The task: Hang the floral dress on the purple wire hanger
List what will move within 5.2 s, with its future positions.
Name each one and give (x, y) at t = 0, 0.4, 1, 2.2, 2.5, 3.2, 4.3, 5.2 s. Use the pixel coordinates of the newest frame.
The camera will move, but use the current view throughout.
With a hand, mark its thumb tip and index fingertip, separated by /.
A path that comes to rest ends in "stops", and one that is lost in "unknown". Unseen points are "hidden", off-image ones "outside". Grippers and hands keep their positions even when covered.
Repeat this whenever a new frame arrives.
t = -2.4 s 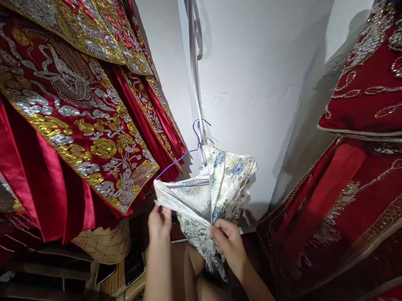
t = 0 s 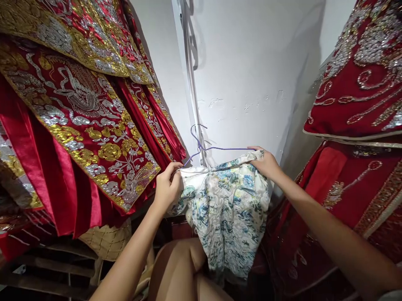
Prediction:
floral dress: (225, 213) (219, 214) (224, 213) (204, 240) (216, 206) (200, 216) (197, 207) (208, 201)
purple wire hanger: (206, 156) (200, 161) (201, 158) (174, 204) (210, 148) (199, 168) (203, 154) (203, 154)
left hand: (178, 173)/(183, 169) (167, 164)/(164, 168) (171, 174)/(169, 176) (180, 184)/(190, 183) (176, 207)/(186, 202) (191, 246)/(188, 237) unknown
right hand: (250, 160)/(249, 150) (247, 175)/(248, 181) (256, 165)/(246, 165) (241, 181)/(239, 189) (255, 157)/(251, 162) (225, 227)/(220, 240) (206, 231)/(209, 244) (208, 165)/(207, 172)

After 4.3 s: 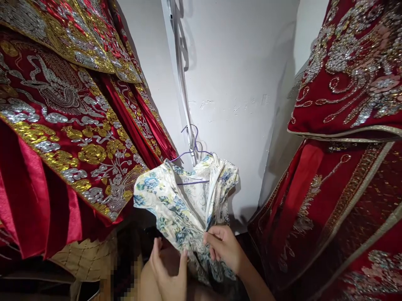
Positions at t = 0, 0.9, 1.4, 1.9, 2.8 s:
floral dress: (192, 209) (203, 201) (205, 202) (207, 208) (218, 239)
right hand: (202, 233)/(205, 246) (202, 164)/(201, 172) (203, 184)/(207, 191) (219, 218)/(220, 230) (216, 193)/(211, 187)

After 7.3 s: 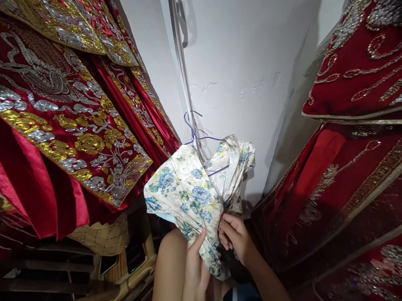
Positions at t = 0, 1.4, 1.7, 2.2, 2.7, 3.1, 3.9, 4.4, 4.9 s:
floral dress: (200, 199) (210, 199) (204, 194) (203, 193) (203, 188) (218, 201) (219, 225) (196, 212) (205, 197)
purple wire hanger: (201, 150) (192, 146) (192, 146) (192, 146) (192, 146) (192, 146) (192, 146) (192, 146) (209, 149)
left hand: (204, 228)/(201, 214) (219, 235)/(221, 243) (210, 235)/(214, 239) (197, 157)/(199, 159) (146, 183)/(151, 191) (189, 202)/(188, 208) (205, 237)/(200, 246) (162, 210)/(161, 216) (176, 164)/(180, 158)
right hand: (217, 217)/(218, 231) (206, 169)/(207, 173) (202, 156)/(201, 160) (200, 167)/(201, 172) (210, 214)/(212, 223) (224, 223)/(230, 234) (219, 199)/(219, 198) (212, 165)/(212, 168) (219, 175)/(216, 175)

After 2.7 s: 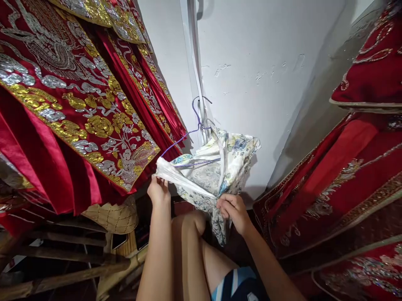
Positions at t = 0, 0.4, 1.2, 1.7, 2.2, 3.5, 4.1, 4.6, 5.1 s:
floral dress: (210, 177) (225, 191) (227, 213) (203, 200) (214, 185) (229, 172) (189, 235) (223, 182) (216, 189)
purple wire hanger: (199, 144) (199, 144) (199, 144) (199, 144) (222, 136) (201, 115) (153, 208) (223, 122) (207, 143)
left hand: (154, 170)/(159, 177) (196, 190)/(195, 195) (212, 223)/(207, 230) (170, 195)/(170, 201) (186, 151)/(189, 146) (175, 136)/(174, 140) (189, 148)/(200, 161) (160, 183)/(180, 175) (174, 209)/(187, 198)
right hand: (218, 202)/(219, 210) (231, 211)/(237, 222) (229, 188)/(229, 187) (221, 155)/(220, 158) (228, 165)/(225, 165) (275, 110)/(255, 116) (218, 175)/(215, 179) (284, 134)/(271, 136) (270, 163)/(269, 157)

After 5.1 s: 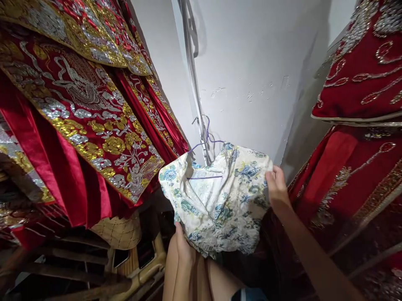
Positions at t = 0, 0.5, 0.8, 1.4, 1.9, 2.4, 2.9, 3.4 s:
floral dress: (217, 201) (200, 198) (203, 191) (215, 196) (219, 186) (214, 194) (237, 243) (219, 215)
purple wire hanger: (206, 156) (207, 157) (212, 144) stops
left hand: (177, 221)/(190, 211) (198, 225)/(190, 215) (211, 237)/(192, 226) (225, 233)/(227, 240) (202, 154)/(203, 158) (176, 202)/(178, 194) (229, 204)/(231, 202) (189, 224)/(185, 239)
right hand: (266, 173)/(266, 168) (210, 223)/(216, 238) (214, 234)/(217, 248) (213, 151)/(212, 160) (214, 173)/(217, 182) (228, 215)/(233, 228) (231, 201)/(219, 215) (220, 170)/(215, 162)

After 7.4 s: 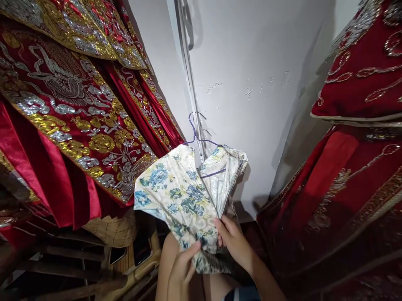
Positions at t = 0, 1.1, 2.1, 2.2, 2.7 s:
floral dress: (192, 202) (213, 192) (218, 200) (222, 207) (228, 240)
purple wire hanger: (202, 152) (190, 155) stops
left hand: (198, 229)/(195, 220) (213, 212)/(214, 209) (187, 200)/(188, 203) (196, 201)/(198, 204) (216, 212)/(223, 211)
right hand: (214, 221)/(214, 229) (199, 159)/(200, 164) (229, 211)/(236, 221) (232, 214)/(238, 224) (220, 214)/(215, 212)

